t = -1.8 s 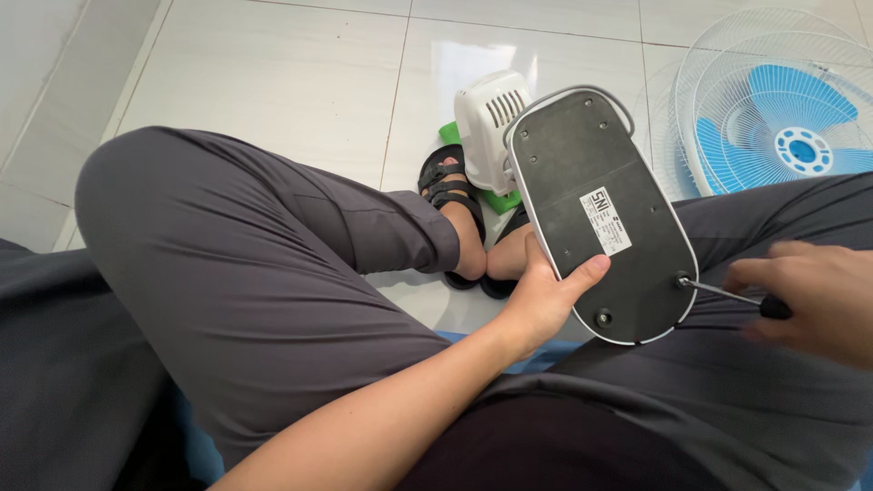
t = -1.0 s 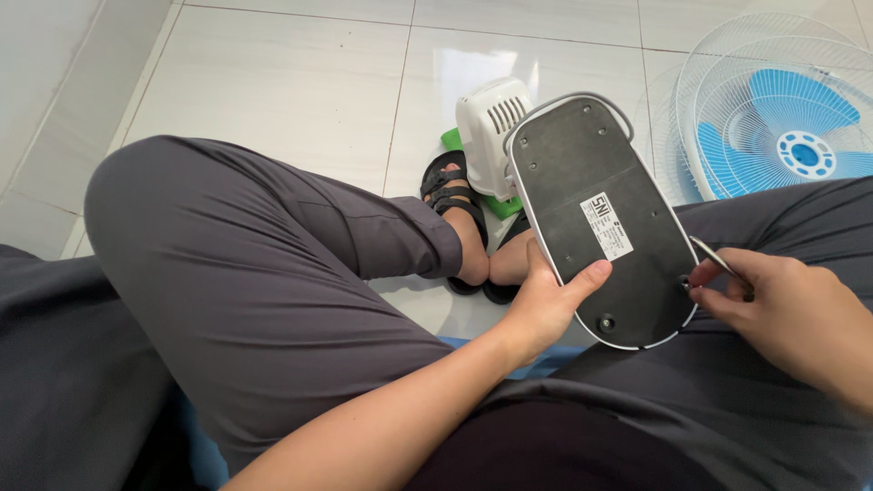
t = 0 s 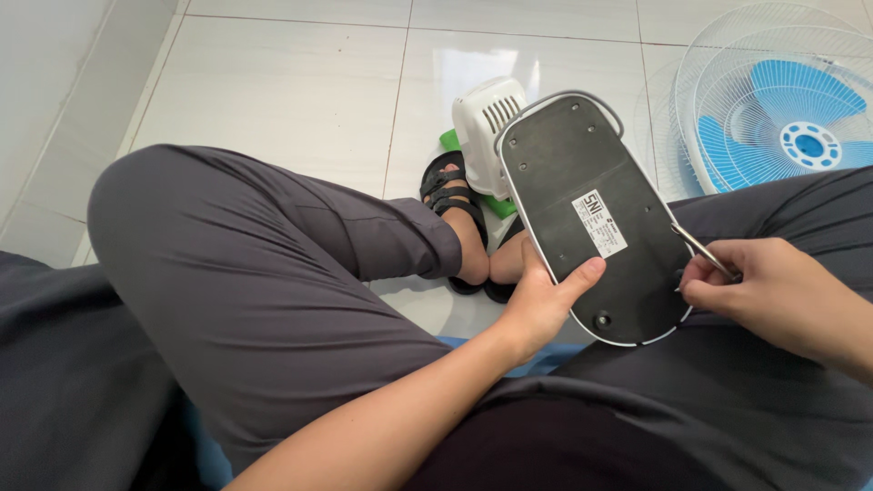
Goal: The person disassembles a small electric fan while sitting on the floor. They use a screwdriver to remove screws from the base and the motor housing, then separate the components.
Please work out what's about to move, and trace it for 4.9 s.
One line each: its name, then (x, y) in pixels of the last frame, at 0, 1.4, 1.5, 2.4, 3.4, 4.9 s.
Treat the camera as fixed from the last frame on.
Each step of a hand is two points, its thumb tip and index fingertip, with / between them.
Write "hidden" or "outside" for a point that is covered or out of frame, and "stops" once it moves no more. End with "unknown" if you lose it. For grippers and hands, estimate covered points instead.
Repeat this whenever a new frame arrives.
white fan body with black base plate: (580, 207) (549, 206) (551, 206) (557, 219) (567, 210) (566, 220)
black screwdriver handle: hidden (610, 170) (614, 166) (706, 240) (684, 430) (693, 382)
metal screwdriver shaft: (703, 252) (620, 125) (622, 120) (667, 177) (614, 352) (612, 344)
small silver screw: (602, 321) (602, 321) (602, 321) (602, 321) (585, 326) (579, 336)
left hand: (600, 261)/(559, 224) (558, 265)/(558, 256) (560, 266)/(559, 255) (577, 289)/(561, 253) (578, 321)/(541, 242) (582, 329)/(545, 246)
right hand: (682, 287)/(696, 290) (599, 145)/(603, 144) (599, 141)/(603, 141) (705, 214)/(662, 221) (658, 404)/(636, 387) (648, 354)/(665, 398)

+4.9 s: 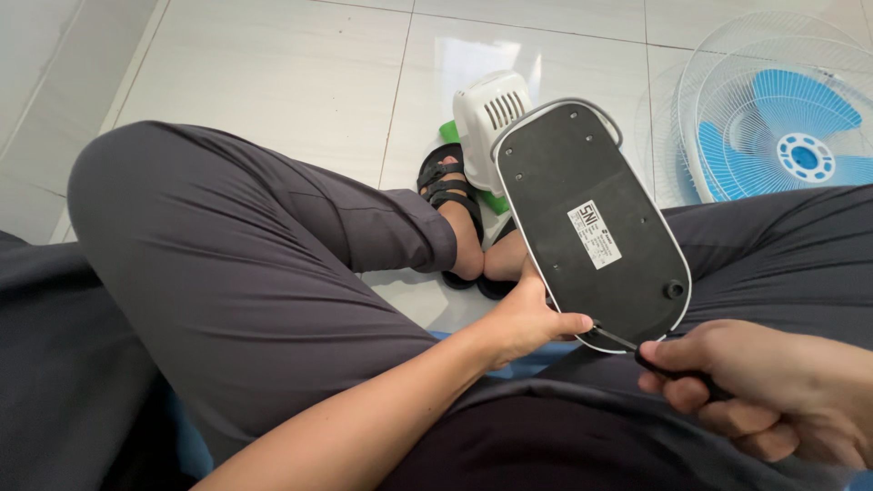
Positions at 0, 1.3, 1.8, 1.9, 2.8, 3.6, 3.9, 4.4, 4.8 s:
black screwdriver handle: (696, 382) hidden (673, 375) (667, 371) hidden hidden (731, 415) (724, 415) (717, 415)
right hand: (653, 352)/(666, 396) (687, 380)/(679, 360) (662, 391)/(646, 356) (648, 386)/(620, 336) (669, 381)/(642, 348) (673, 376)/(623, 328) (664, 377)/(637, 335) (657, 366)/(627, 326) (654, 363)/(632, 339)

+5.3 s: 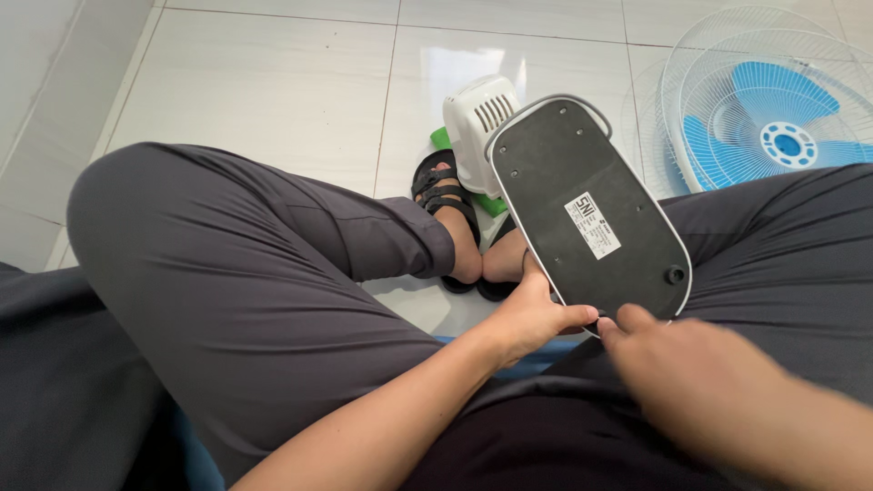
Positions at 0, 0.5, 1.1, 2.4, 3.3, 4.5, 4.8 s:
black screwdriver handle: (719, 394) (726, 391) (711, 404) (709, 406) (718, 433) hidden hidden
metal screwdriver shaft: (622, 328) (622, 324) (628, 332) (628, 335) (656, 310) (627, 303) (711, 216)
small silver screw: (604, 313) (605, 312) (609, 314) (605, 316) (603, 314) (651, 272) (661, 263)
right hand: (652, 360)/(620, 328) (641, 337)/(616, 350) (658, 354)/(647, 345) (629, 336)/(613, 353) (625, 334)/(640, 344) (606, 328)/(626, 330) (692, 251)/(683, 264)

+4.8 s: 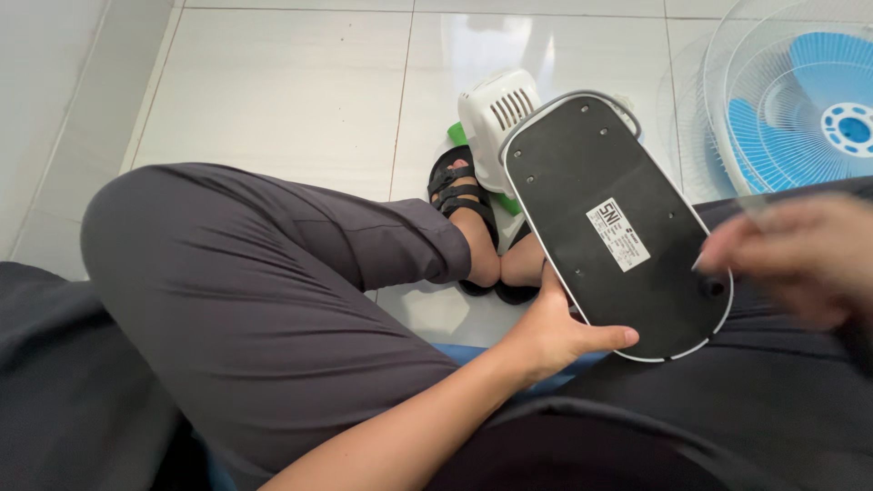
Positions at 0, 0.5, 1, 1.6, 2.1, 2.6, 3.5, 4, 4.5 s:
white fan body with black base plate: (603, 213) (580, 218) (583, 229) (580, 213) (589, 211) (591, 214) (589, 214) (589, 214) (585, 207)
black screwdriver handle: hidden (704, 135) (683, 159) (736, 141) (665, 365) (578, 352) (569, 347) (561, 343) (564, 340)
metal screwdriver shaft: (757, 211) (672, 74) (661, 107) (700, 75) (705, 255) (693, 347) (814, 302) (811, 292) (775, 274)
left hand: (633, 339)/(571, 240) (609, 334)/(605, 280) (600, 331)/(596, 295) (606, 336)/(601, 284) (596, 280)/(585, 276) (595, 272)/(586, 278) (586, 271)/(584, 287) (577, 267)/(587, 298) (572, 264)/(572, 271)
right hand: (734, 252)/(723, 264) (647, 98)/(657, 104) (637, 125)/(646, 128) (714, 84)/(695, 96) (694, 298)/(677, 282) (683, 350)/(684, 341) outside/(843, 290) outside/(843, 286) (748, 265)/(756, 257)

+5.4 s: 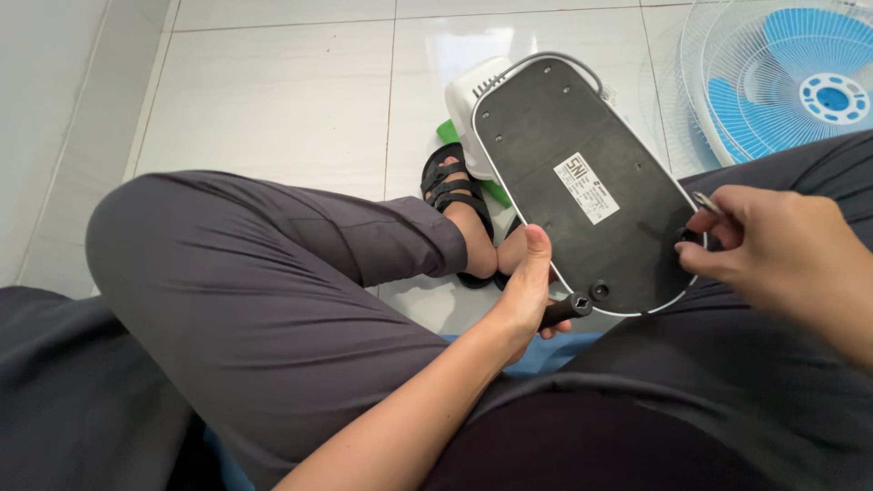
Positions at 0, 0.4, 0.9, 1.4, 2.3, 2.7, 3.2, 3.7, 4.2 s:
white fan body with black base plate: (574, 176) (582, 180) (580, 178) (578, 175) (577, 177) (573, 187) (566, 199) (546, 213) (523, 238)
black screwdriver handle: (563, 311) (568, 313) (569, 313) (570, 309) (567, 307) (648, 306) hidden hidden hidden
metal screwdriver shaft: (709, 206) (752, 187) (700, 252) (642, 289) (620, 278) (675, 223) hidden hidden hidden
left hand: (529, 227)/(576, 282) (534, 235)/(576, 277) (532, 230)/(577, 285) (533, 228)/(571, 274) (528, 232)/(578, 278) (530, 236)/(592, 262) (521, 240)/(563, 274) (516, 263)/(528, 304) (524, 67)/(435, 83)
right hand: (689, 253)/(716, 238) (747, 178)/(705, 204) (713, 237)/(687, 239) (634, 307)/(627, 285) (601, 303)/(588, 282) (668, 235)/(630, 236) (585, 58)/(555, 151) (528, 130)/(486, 162) (519, 148)/(488, 170)

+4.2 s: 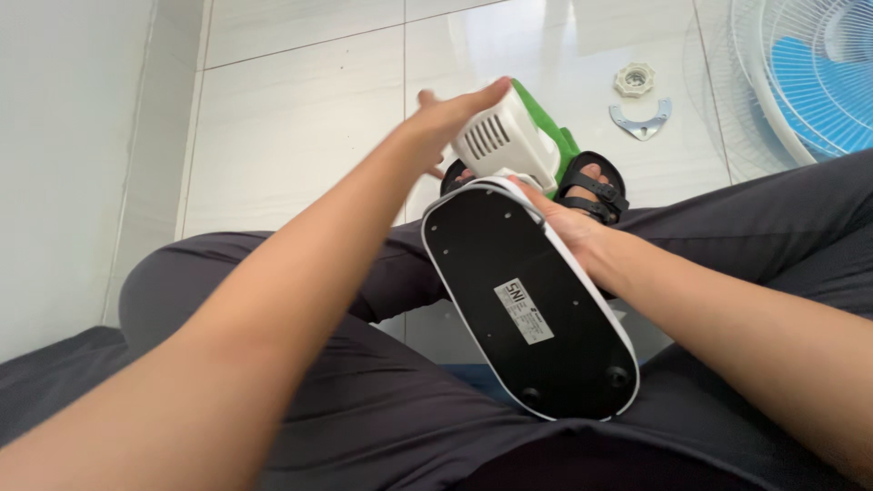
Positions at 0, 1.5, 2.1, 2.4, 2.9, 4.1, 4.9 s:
white fan body with black base plate: (521, 266) (501, 229) (503, 228) (505, 209) (516, 210) (524, 208) (529, 178)
black screwdriver handle: hidden (664, 235) (594, 138) (591, 177) (574, 232) (556, 205) (569, 175)
metal screwdriver shaft: hidden (668, 118) (609, 32) (600, 62) (587, 109) (553, 100) (584, 68)
left hand: (502, 84)/(420, 102) (313, 42)/outside (371, 22)/outside (411, 22)/(493, 6) (437, 78)/(499, 70) (468, 99)/(490, 101) (464, 43)/(504, 49)
right hand: (506, 174)/(475, 199) (632, 107)/(622, 144) outside/(555, 18) (583, 18)/(552, 70) (548, 92)/(535, 124) (524, 94)/(524, 114) (549, 67)/(547, 77)

